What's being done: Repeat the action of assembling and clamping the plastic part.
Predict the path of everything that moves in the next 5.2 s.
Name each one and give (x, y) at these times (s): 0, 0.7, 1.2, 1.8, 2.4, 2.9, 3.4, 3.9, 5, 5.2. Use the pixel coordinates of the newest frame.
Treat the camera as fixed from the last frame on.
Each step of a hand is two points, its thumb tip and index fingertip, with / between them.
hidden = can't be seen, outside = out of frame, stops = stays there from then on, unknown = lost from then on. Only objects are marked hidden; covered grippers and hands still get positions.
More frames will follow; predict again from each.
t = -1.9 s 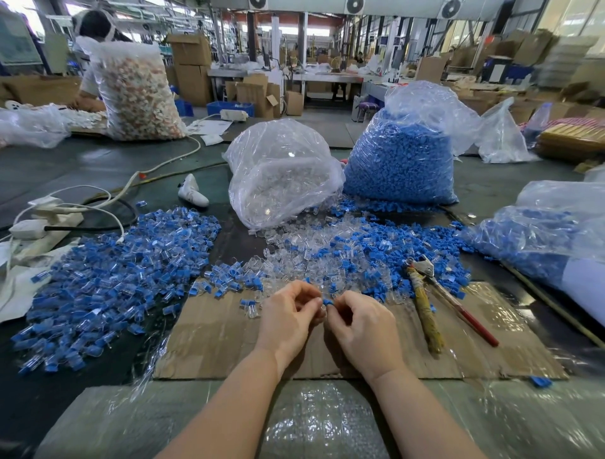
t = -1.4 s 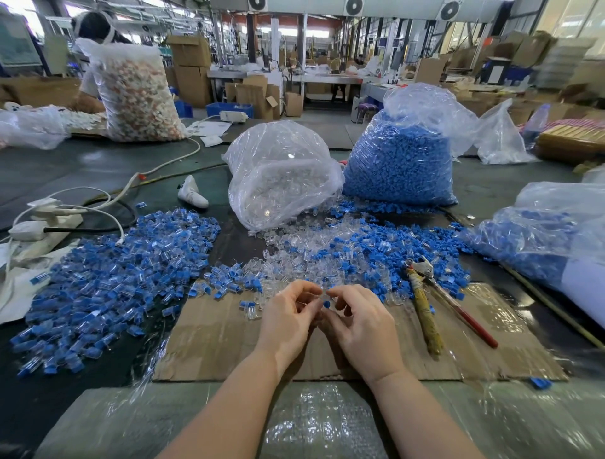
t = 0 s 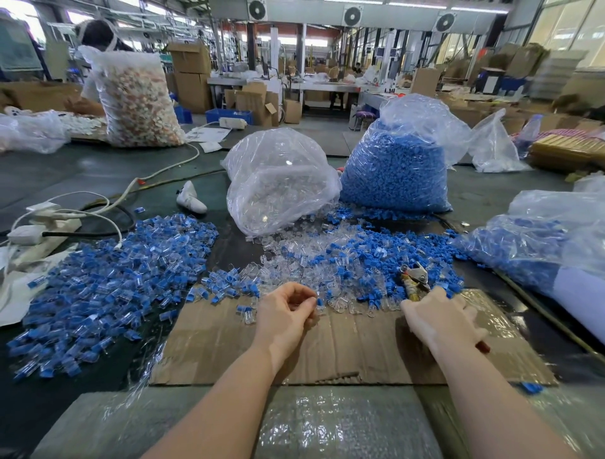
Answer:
pliers with red and taped handles: (414, 292) (381, 274) (335, 298) (333, 297) (331, 301) (331, 301) (418, 297) (414, 291) (425, 301) (425, 301)
blue and clear plastic part: (319, 302) (311, 287) (306, 279) (305, 281) (305, 285) (304, 281) hidden hidden hidden hidden
left hand: (313, 300)/(317, 297) (307, 285)/(308, 284) (300, 279)/(301, 278) (299, 279)/(298, 277) (298, 282)/(300, 280) (296, 279)/(297, 277) (227, 278)/(232, 269) (312, 293)/(316, 285) (326, 302)/(325, 290) (322, 300)/(323, 292)
right hand: (406, 300)/(433, 296) (377, 283)/(382, 291) (339, 314)/(344, 320) (337, 308)/(337, 323) (334, 315)/(342, 325) (333, 316)/(335, 327) (411, 301)/(423, 303) (415, 294)/(419, 277) (376, 279)/(378, 280) (369, 274)/(372, 276)

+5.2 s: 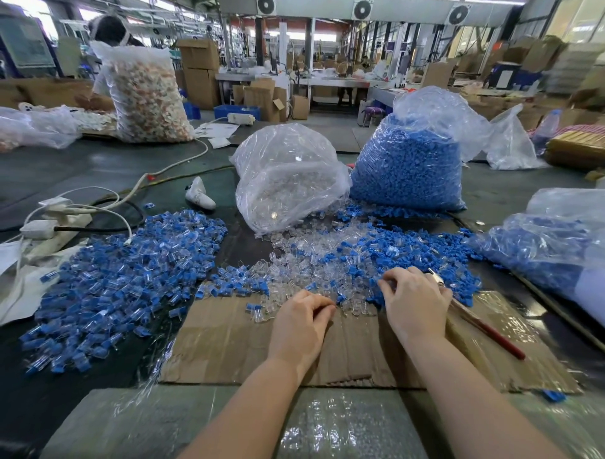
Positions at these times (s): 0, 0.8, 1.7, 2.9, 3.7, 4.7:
right hand: (381, 273)/(384, 276) (382, 286)/(378, 279) (353, 299)/(350, 293) (362, 291)/(362, 294) (338, 313)/(344, 320) (370, 294)/(376, 283)

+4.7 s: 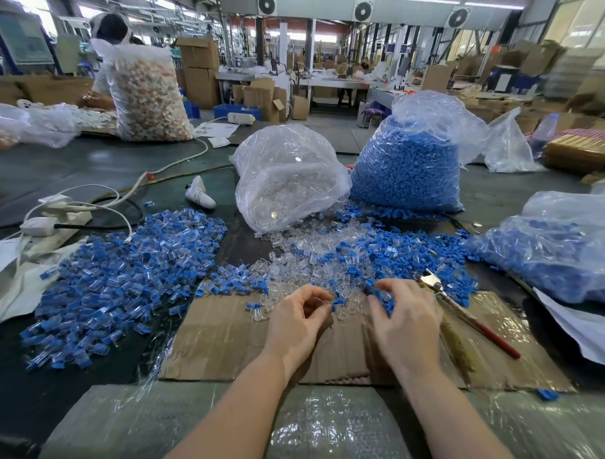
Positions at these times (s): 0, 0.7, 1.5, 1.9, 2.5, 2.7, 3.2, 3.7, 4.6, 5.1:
pliers with red and taped handles: (444, 301) (432, 299) (355, 297) (352, 305) (348, 303) (378, 297) (444, 299) (439, 300) stops
blue and clear plastic part: (335, 301) (331, 301) (321, 276) (317, 280) (314, 277) (266, 267) hidden hidden hidden hidden
left hand: (330, 305)/(336, 301) (327, 302)/(331, 296) (317, 280)/(319, 274) (312, 281)/(313, 276) (307, 278)/(308, 272) (260, 262)/(264, 257) (279, 274)/(281, 264) (320, 297)/(322, 286) (324, 298)/(324, 281) (330, 291)/(329, 266)
right hand: (369, 293)/(375, 282) (424, 316)/(446, 312) (359, 321)/(367, 324) (357, 326)/(360, 328) (349, 320)/(345, 326) (373, 314)/(371, 302) (432, 304)/(451, 297) (413, 287)/(412, 274) (378, 281)/(370, 271) (375, 279)/(369, 284)

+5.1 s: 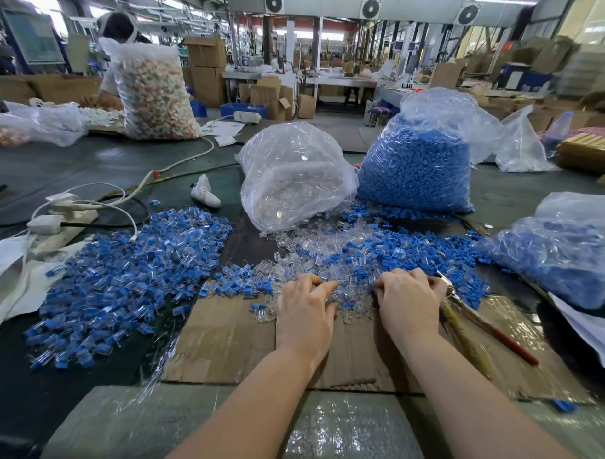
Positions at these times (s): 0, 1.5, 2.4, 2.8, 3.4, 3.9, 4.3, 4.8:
pliers with red and taped handles: (454, 302) (454, 302) (454, 302) (454, 302) (454, 302) (451, 308) (427, 286) (366, 313)
blue and clear plastic part: hidden hidden (345, 303) (345, 310) (345, 307) (343, 307) (337, 296) (325, 282)
left hand: (336, 293)/(335, 268) (337, 304)/(346, 296) (335, 305)/(340, 303) (338, 312)/(343, 309) (339, 309)/(343, 303) (338, 306)/(341, 302) (334, 299)/(336, 295) (319, 286)/(322, 283)
right hand: (382, 281)/(376, 286) (366, 262)/(356, 263) (349, 309)/(352, 316) (344, 314)/(352, 323) (345, 314)/(346, 318) (442, 314)/(477, 304) (419, 289)/(431, 305) (368, 342)/(372, 340)

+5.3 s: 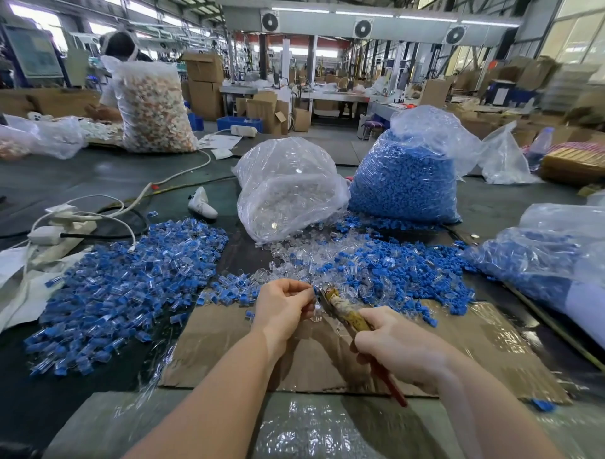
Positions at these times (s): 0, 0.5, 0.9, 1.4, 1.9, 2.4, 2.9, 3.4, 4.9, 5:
pliers with red and taped handles: (350, 315) (371, 308) (418, 310) (422, 311) (414, 305) stops
blue and clear plastic part: (317, 291) (280, 280) hidden hidden hidden hidden hidden hidden hidden hidden
left hand: (311, 292)/(312, 291) (275, 279)/(281, 277) (244, 277)/(246, 268) (324, 305)/(327, 292) (352, 324)/(343, 304) (332, 315)/(338, 305) (328, 310)/(333, 309) (326, 315)/(332, 311) (332, 319)/(337, 314) (332, 317)/(336, 313)
right hand: (355, 340)/(352, 344) (369, 333)/(359, 316) (410, 318)/(431, 298) (411, 313)/(437, 293) (372, 317)/(390, 319) (355, 316)/(361, 321) (347, 330)/(352, 331) (344, 328)/(340, 321) (336, 330)/(334, 318) (344, 321)/(347, 306)

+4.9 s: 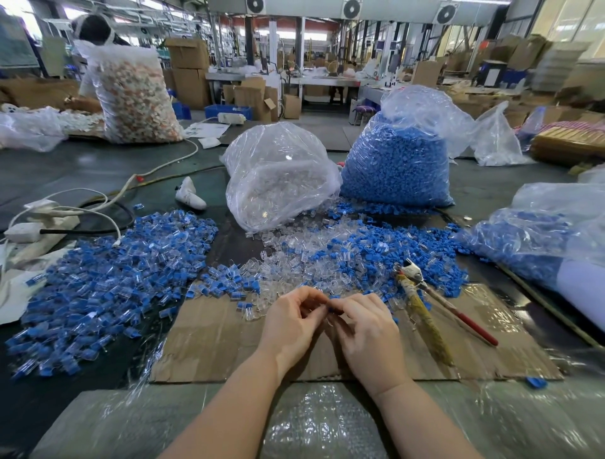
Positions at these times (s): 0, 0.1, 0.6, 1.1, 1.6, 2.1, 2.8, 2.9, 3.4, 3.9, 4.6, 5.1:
pliers with red and taped handles: (414, 298) (414, 298) (413, 296) (359, 290) (346, 302) (348, 304) (395, 295) (399, 296) (391, 293) (395, 299) stops
blue and clear plastic part: (330, 308) (330, 303) (328, 300) (320, 282) (315, 279) (316, 283) hidden hidden hidden hidden hidden hidden
blue and clear plastic part: hidden hidden hidden hidden hidden hidden hidden hidden hidden (360, 299) (335, 301) (331, 305)
left hand: (325, 307)/(330, 302) (326, 305)/(329, 301) (322, 301)/(325, 297) (318, 284)/(319, 281) (310, 282)/(312, 279) (311, 282)/(313, 280) (247, 269)/(254, 261) (253, 272)/(258, 262) (325, 295)/(326, 285) (343, 312)/(344, 296) (325, 304)/(330, 293) (322, 304)/(325, 291)
right hand: (330, 318)/(327, 305) (338, 309)/(340, 293) (410, 305)/(435, 296) (358, 298)/(370, 318) (353, 331)/(356, 331) (353, 319)/(357, 330) (388, 299)/(407, 285) (392, 299)/(414, 278) (385, 294)/(409, 267) (363, 292)/(355, 288) (340, 312)/(344, 310) (342, 311)/(338, 304)

